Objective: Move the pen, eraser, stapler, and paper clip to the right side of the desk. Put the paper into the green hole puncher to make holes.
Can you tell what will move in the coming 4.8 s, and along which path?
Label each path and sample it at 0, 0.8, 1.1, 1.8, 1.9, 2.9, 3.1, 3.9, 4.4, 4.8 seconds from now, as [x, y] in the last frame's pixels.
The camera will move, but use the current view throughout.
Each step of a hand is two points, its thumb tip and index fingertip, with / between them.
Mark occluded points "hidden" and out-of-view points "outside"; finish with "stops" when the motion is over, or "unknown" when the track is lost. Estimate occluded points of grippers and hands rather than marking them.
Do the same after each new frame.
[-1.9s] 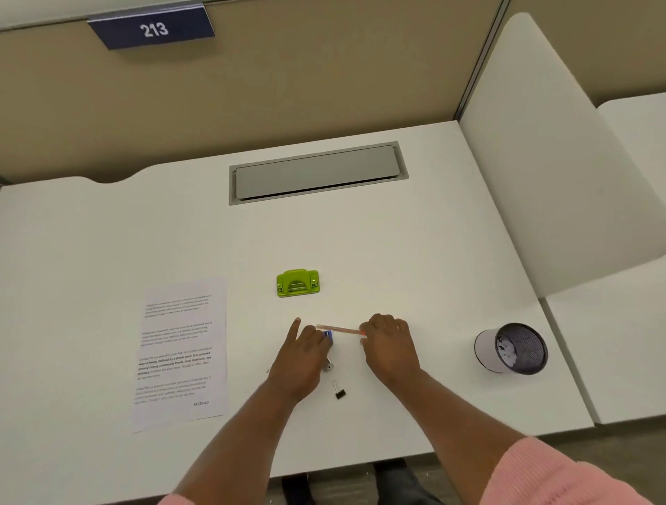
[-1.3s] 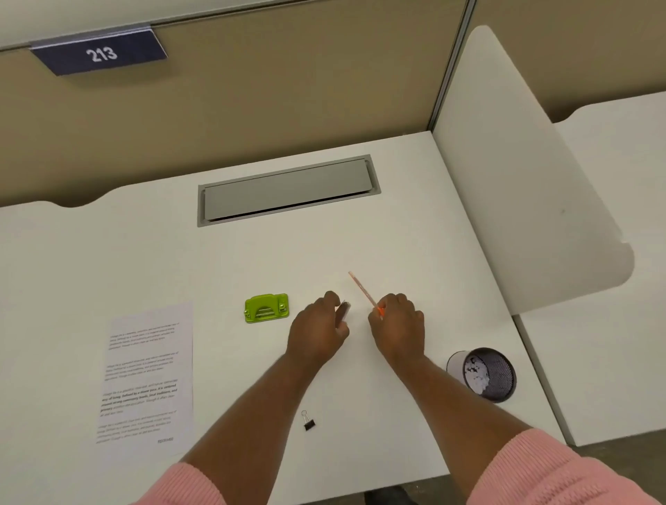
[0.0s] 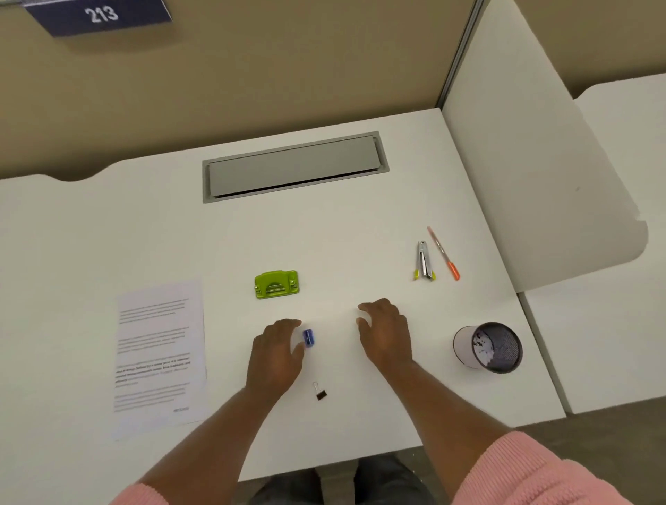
small blue eraser: [308, 337] [314, 333] [375, 298] [437, 259] stops
black binder clip: hidden [277, 363] [337, 300] [395, 268] [405, 262] stops
black binder clip: [321, 393] [321, 393] [321, 393] [321, 393] [321, 393] [321, 393] [323, 378] [419, 268] [409, 269] [409, 269]
left hand: [300, 349]/[296, 328] [280, 363]/[283, 351] [343, 303]/[339, 293] [411, 260]/[402, 248] [405, 263]/[399, 251] [294, 389]/[302, 368] [307, 372]/[311, 340] [388, 325]/[389, 287] [360, 323]/[354, 287] [325, 330]/[307, 292]
right hand: [360, 320]/[360, 307] [318, 336]/[314, 324] [378, 307]/[373, 292] [439, 264]/[439, 256] [433, 270]/[433, 261] [313, 394]/[313, 376] [325, 381]/[322, 366] [434, 266]/[431, 260] [379, 296]/[388, 274] [341, 320]/[357, 281]

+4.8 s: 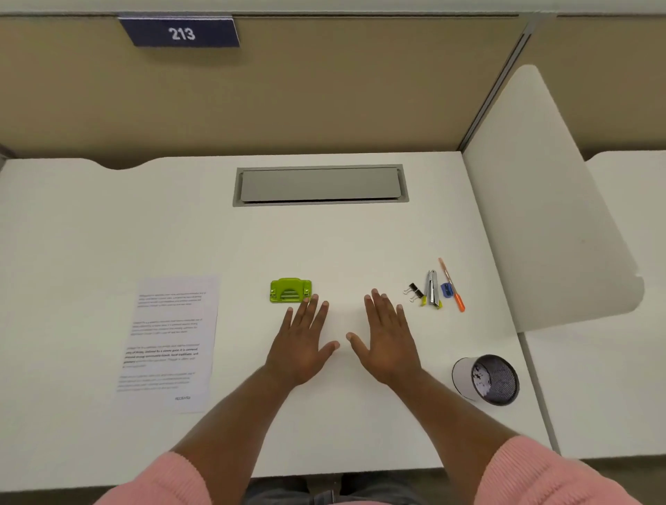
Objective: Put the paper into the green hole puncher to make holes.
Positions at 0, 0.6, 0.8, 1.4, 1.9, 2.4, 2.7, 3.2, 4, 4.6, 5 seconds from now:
printed paper sheets: [170, 342] [170, 342] [170, 342] [170, 342] [170, 342] [176, 351] [182, 361] [203, 397] [251, 396] [290, 368] [292, 373]
left hand: [334, 340]/[320, 302] [281, 359]/[258, 321] [241, 367]/[220, 331] [147, 381]/[127, 351] [139, 360]/[111, 344] [130, 356]/[125, 356] [129, 364]/[138, 354] [159, 376]/[176, 366] [215, 355]/[233, 341] [221, 337]/[226, 325] [216, 346]/[234, 331]
right hand: [350, 333]/[369, 298] [292, 349]/[310, 304] [256, 361]/[277, 315] [171, 401]/[191, 358] [176, 407]/[191, 363] [184, 414]/[197, 371] [190, 404]/[204, 370] [237, 358]/[249, 331] [298, 353]/[299, 328] [353, 348]/[359, 327] [354, 352]/[359, 329]

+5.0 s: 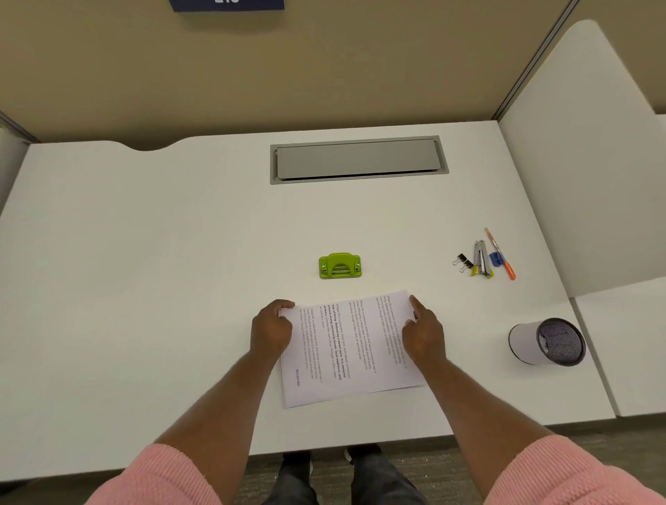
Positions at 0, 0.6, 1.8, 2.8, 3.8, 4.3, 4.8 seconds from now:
printed paper sheets: [350, 347] [346, 348] [344, 319] [343, 317] [344, 317] [339, 316] [345, 317]
left hand: [276, 322]/[291, 307] [276, 317]/[283, 307] [270, 283]/[278, 277] [271, 278]/[278, 272] [270, 279]/[279, 271] [267, 276]/[277, 267] [291, 275]/[291, 270]
right hand: [413, 323]/[415, 300] [410, 320]/[409, 301] [408, 294]/[403, 280] [406, 293]/[400, 279] [406, 297]/[399, 281] [404, 299]/[396, 283] [395, 289]/[403, 277]

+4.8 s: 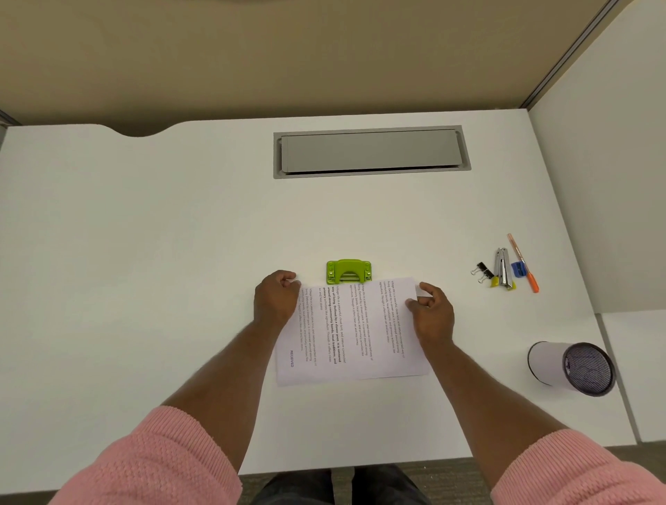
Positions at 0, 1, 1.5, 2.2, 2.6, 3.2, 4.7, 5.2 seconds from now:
printed paper sheets: [354, 330] [354, 335] [349, 333] [351, 325] [351, 324] [348, 315] stops
green hole puncher: [349, 271] [349, 271] [349, 271] [349, 271] [349, 271] [349, 271] [337, 269] [334, 272]
left hand: [296, 284]/[296, 278] [322, 295]/[330, 291] [323, 290]/[321, 288] [326, 280]/[329, 261] [325, 277]/[330, 260] [324, 268]/[329, 255] [326, 315]/[306, 278] [327, 316]/[308, 279]
right hand: [409, 302]/[418, 287] [407, 298]/[413, 280] [405, 299]/[411, 280] [406, 294]/[412, 276] [405, 296]/[413, 278] [405, 289]/[413, 273] [332, 242]/[337, 217] [327, 234]/[337, 210]

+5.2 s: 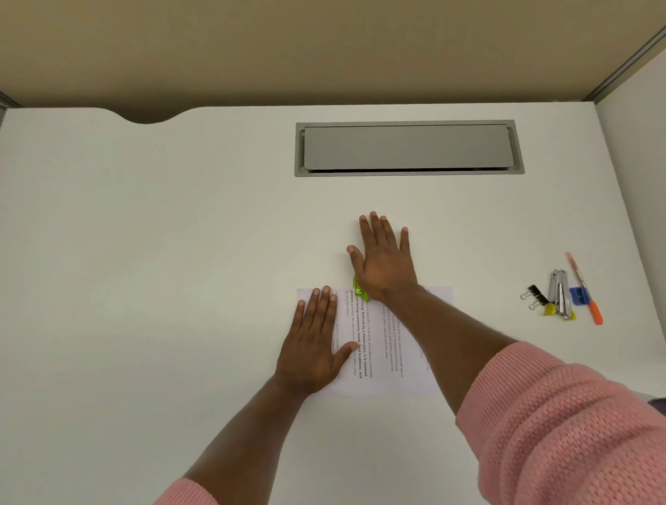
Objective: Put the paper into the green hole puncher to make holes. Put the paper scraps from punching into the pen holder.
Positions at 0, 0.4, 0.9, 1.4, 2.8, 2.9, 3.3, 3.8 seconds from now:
printed paper sheets: [375, 339] [375, 339] [375, 339] [381, 341] [397, 375] [398, 374] [401, 349] [400, 384]
green hole puncher: [361, 289] [361, 291] [364, 287] [375, 290] stops
left hand: [352, 341]/[330, 297] [351, 340]/[331, 295] [351, 340]/[330, 296] [361, 304]/[346, 285] [353, 356]/[349, 358] [352, 358]/[349, 360] [345, 360]/[340, 357] [343, 393]/[355, 369]
right hand: [355, 246]/[367, 218] [353, 248]/[366, 217] [365, 245]/[374, 215] [409, 310]/[414, 286] [452, 400]/[470, 387] [438, 401]/[446, 385] [442, 370]/[445, 356] [454, 399]/[461, 380]

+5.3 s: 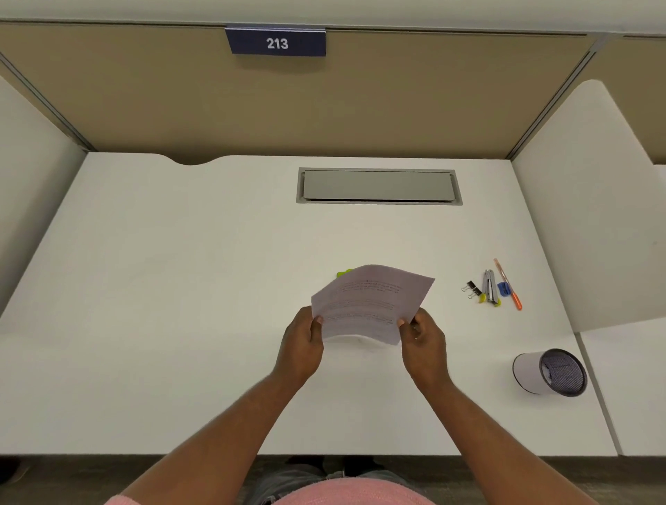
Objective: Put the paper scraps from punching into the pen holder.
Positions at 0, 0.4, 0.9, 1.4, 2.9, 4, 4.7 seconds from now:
printed paper sheets: [366, 304] [309, 273] [248, 310] [249, 312] [255, 314] stops
left hand: [316, 318]/[322, 312] [266, 294]/[273, 292] [212, 309]/[209, 307] [213, 318]/[208, 313] [348, 371]/[346, 338] [339, 357]/[341, 343] [363, 351]/[362, 349]
right hand: [403, 323]/[397, 316] [353, 286]/[350, 283] [284, 310]/[284, 301] [287, 314]/[291, 297] [366, 371]/[372, 337] [372, 358]/[364, 360] [391, 355]/[385, 348]

